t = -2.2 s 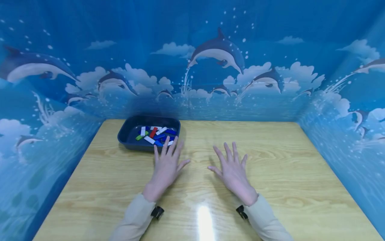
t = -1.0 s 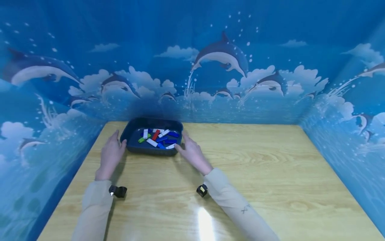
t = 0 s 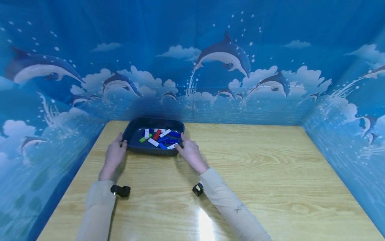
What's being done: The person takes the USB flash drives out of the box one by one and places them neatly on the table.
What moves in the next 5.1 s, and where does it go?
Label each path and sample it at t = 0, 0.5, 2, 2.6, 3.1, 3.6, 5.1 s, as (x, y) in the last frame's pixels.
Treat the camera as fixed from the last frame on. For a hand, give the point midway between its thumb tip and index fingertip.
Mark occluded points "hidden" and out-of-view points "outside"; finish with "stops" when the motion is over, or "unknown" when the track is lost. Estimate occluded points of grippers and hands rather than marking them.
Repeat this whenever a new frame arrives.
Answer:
dark blue plastic box: (153, 137) (157, 137) (177, 137) (188, 136) (196, 136) (203, 136) (205, 140)
left hand: (122, 136) (126, 138) (147, 137) (159, 138) (168, 138) (176, 138) (177, 139)
right hand: (178, 138) (182, 138) (203, 137) (214, 136) (223, 136) (230, 136) (234, 140)

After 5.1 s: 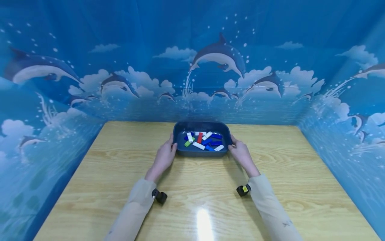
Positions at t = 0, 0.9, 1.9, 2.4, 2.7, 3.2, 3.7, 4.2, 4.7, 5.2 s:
dark blue plastic box: (202, 139) (202, 146) stops
white USB flash drive: (190, 137) (190, 137) (190, 137) (190, 137) (190, 137) (190, 137) (191, 147) (192, 147) (191, 145) (185, 145)
left hand: (174, 138) (173, 147) (172, 150) (172, 150) (173, 148) (183, 139) (190, 149) (192, 148) (191, 145) (188, 143)
right hand: (230, 139) (232, 148) (231, 148) (219, 161) (218, 164) stops

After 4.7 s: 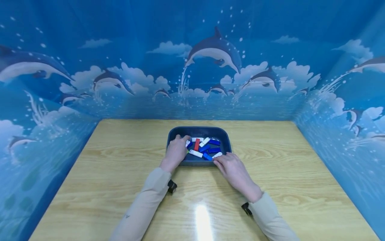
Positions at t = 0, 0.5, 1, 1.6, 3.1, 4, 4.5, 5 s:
white USB flash drive: (187, 143) (181, 143) (163, 164) (155, 179) (154, 184) stops
left hand: (187, 143) (184, 140) (165, 159) (157, 175) (183, 145) (183, 150) (186, 151) (191, 144)

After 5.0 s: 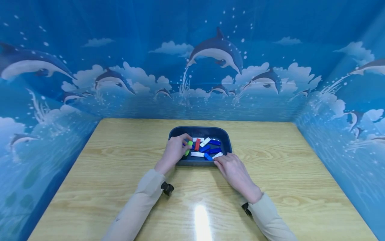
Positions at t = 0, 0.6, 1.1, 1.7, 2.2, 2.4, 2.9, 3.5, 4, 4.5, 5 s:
green USB flash drive: (189, 147) (174, 156) (164, 177) (164, 180) (162, 184) stops
left hand: (192, 144) (177, 151) (166, 173) (167, 176) (165, 174) (163, 164) (177, 149) (190, 144) (191, 146) (189, 150) (195, 143)

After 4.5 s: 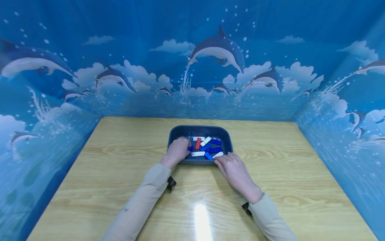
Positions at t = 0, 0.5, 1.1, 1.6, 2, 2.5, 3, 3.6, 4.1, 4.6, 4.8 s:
dark blue USB flash drive: (191, 149) (193, 143) (188, 152) (178, 171) (172, 178) (171, 181) stops
left hand: (190, 149) (195, 142) (190, 147) (180, 167) (175, 174) (174, 179) (170, 163) (185, 149) (196, 148) (198, 153) (197, 155)

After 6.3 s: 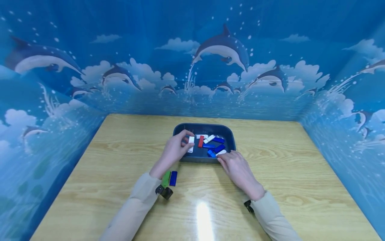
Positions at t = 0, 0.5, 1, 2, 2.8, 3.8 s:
white USB flash drive: (191, 144) (182, 163) (183, 177) (181, 179) (181, 179) hidden
left hand: (193, 140) (186, 160) (186, 174) (181, 164) (200, 146) (214, 154)

